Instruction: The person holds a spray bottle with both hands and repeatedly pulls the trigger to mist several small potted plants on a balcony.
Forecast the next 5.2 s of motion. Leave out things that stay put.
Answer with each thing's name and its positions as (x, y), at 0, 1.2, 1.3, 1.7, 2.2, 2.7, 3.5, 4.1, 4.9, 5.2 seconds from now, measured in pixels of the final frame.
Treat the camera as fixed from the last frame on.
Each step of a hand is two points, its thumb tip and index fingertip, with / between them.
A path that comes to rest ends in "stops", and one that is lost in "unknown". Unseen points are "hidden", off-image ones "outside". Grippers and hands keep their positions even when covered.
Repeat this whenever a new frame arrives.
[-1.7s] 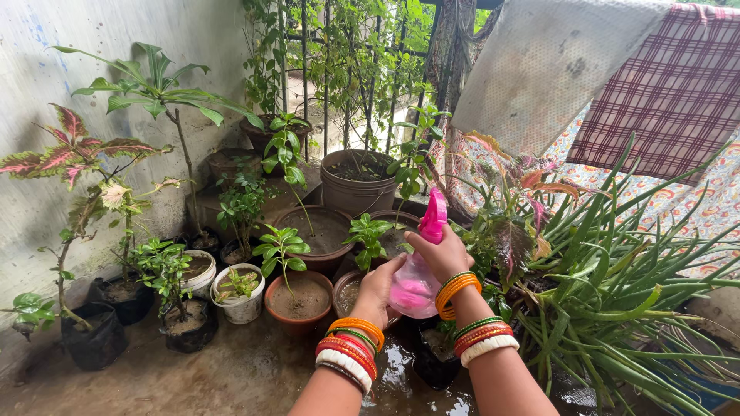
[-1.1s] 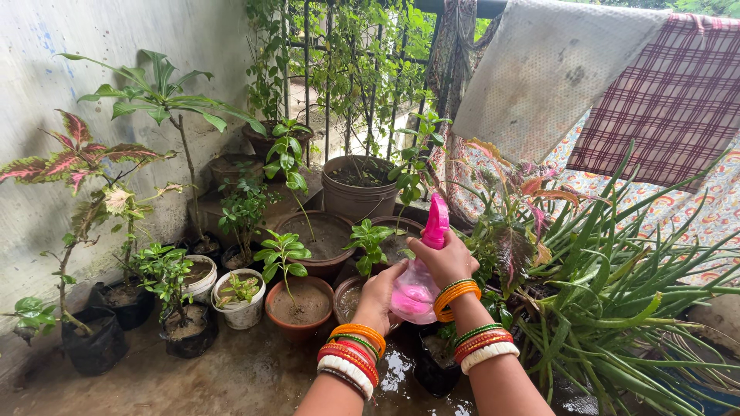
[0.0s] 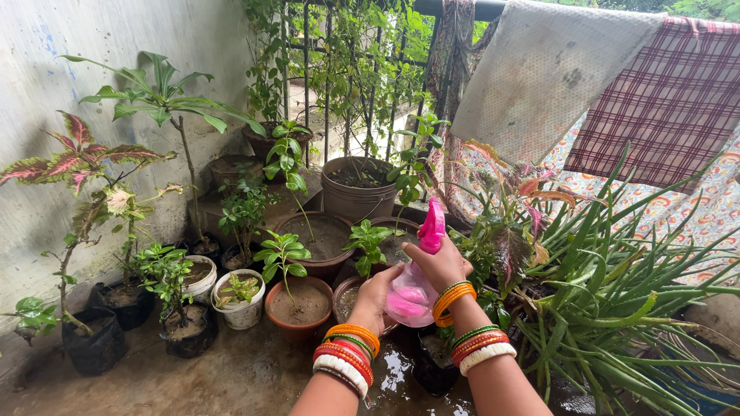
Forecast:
pink spray bottle: (419, 273) (415, 267) (413, 264) (409, 258) (411, 259) (415, 261) (424, 267) (423, 269) stops

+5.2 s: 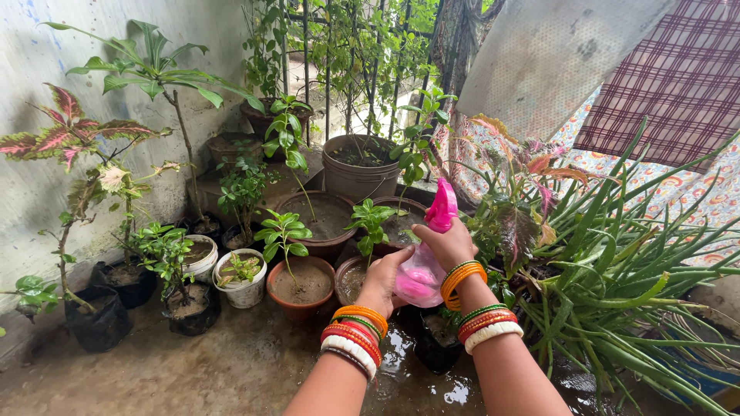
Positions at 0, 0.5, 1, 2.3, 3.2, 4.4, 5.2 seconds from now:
pink spray bottle: (428, 253) (422, 271) (401, 289) (397, 290) (395, 289) (409, 287) (411, 285)
left hand: (409, 245)/(414, 255) (404, 262)/(409, 273) (384, 283)/(392, 294) (381, 285)/(393, 296) (380, 286)/(391, 298) (394, 282)/(402, 287) (391, 284)/(396, 293)
right hand: (415, 229)/(430, 216) (411, 245)/(424, 236) (389, 268)/(404, 257) (385, 271)/(402, 262) (379, 273)/(396, 259) (399, 263)/(414, 256) (402, 260)/(418, 257)

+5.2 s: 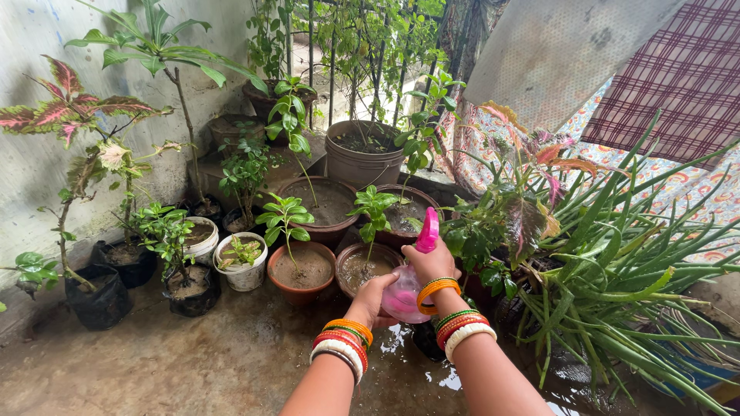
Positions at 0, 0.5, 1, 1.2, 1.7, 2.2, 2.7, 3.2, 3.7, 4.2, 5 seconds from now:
right hand: (405, 248)/(421, 246) (400, 251)/(416, 243) (393, 252)/(406, 241) (393, 252)/(410, 241) (396, 250)/(410, 243) (401, 249)/(418, 248) (404, 248)/(419, 245) (405, 246)/(419, 243) (408, 247)/(422, 245) (410, 249)/(425, 249) (401, 247)/(415, 241)

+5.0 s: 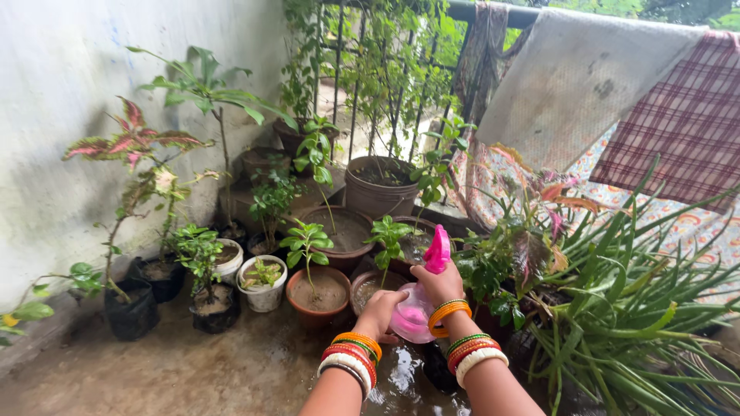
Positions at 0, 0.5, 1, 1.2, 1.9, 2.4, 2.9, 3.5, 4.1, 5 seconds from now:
pink spray bottle: (422, 292) (364, 288) (327, 278) (325, 279) (328, 278) (322, 272) (325, 283) (338, 291) (336, 279) (328, 270)
left hand: (403, 293)/(399, 296) (374, 314)/(368, 265) (332, 297)/(314, 275) (333, 296)/(314, 273) (332, 295)/(312, 275) (323, 289)/(315, 270) (323, 294)/(316, 275) (333, 298)/(327, 289) (338, 288)/(323, 276) (329, 279)/(312, 267)
right hand: (414, 269)/(427, 264) (350, 270)/(365, 239) (314, 261)/(329, 245) (310, 262)/(323, 241) (315, 260)/(329, 247) (310, 256)/(325, 243) (313, 269)/(327, 255) (323, 271)/(339, 256) (320, 261)/(334, 238) (311, 253)/(326, 232)

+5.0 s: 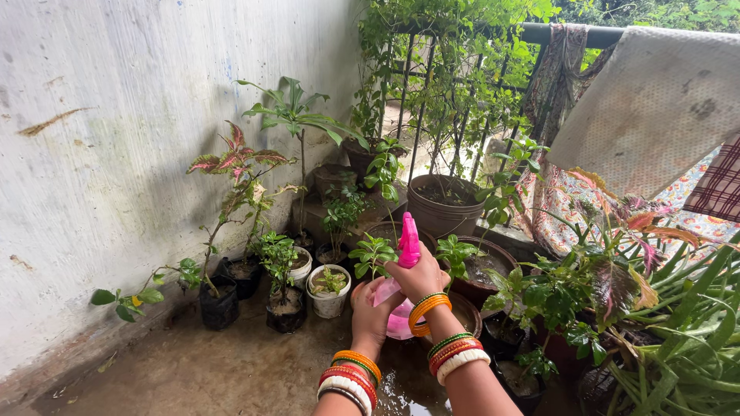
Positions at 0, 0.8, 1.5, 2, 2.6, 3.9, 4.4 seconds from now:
left hand: (403, 292)/(384, 280) (400, 294)/(384, 282) (401, 293)/(384, 281) (401, 292)/(388, 282) (400, 292)/(384, 281) (407, 292)/(401, 283) (407, 292)/(399, 283)

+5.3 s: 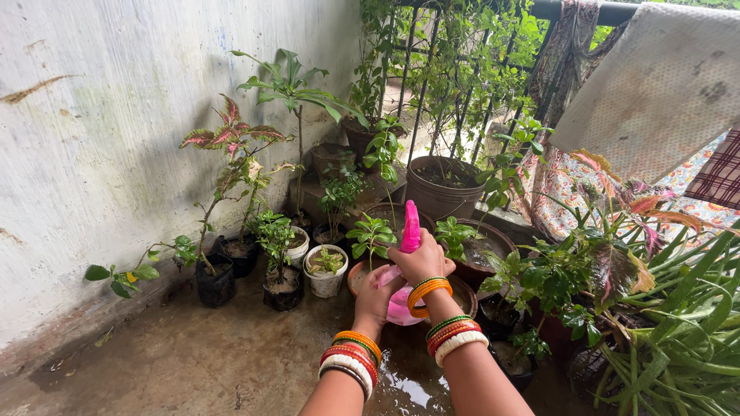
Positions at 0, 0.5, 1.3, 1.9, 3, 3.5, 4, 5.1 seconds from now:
pink spray bottle: (405, 269) (406, 270) (374, 312) (386, 306) (401, 307) (398, 309) (395, 309) (392, 308)
left hand: (403, 273)/(392, 266) (403, 274)/(393, 268) (383, 324)/(365, 314) (390, 323)/(376, 310) (406, 321)/(389, 304) (405, 322)/(385, 304) (402, 322)/(384, 307) (403, 324)/(379, 307)
right hand: (391, 251)/(408, 238) (392, 251)/(408, 238) (363, 299)/(375, 279) (371, 291)/(382, 277) (388, 291)/(399, 277) (386, 292)/(395, 280) (381, 294)/(393, 286) (376, 294)/(387, 282)

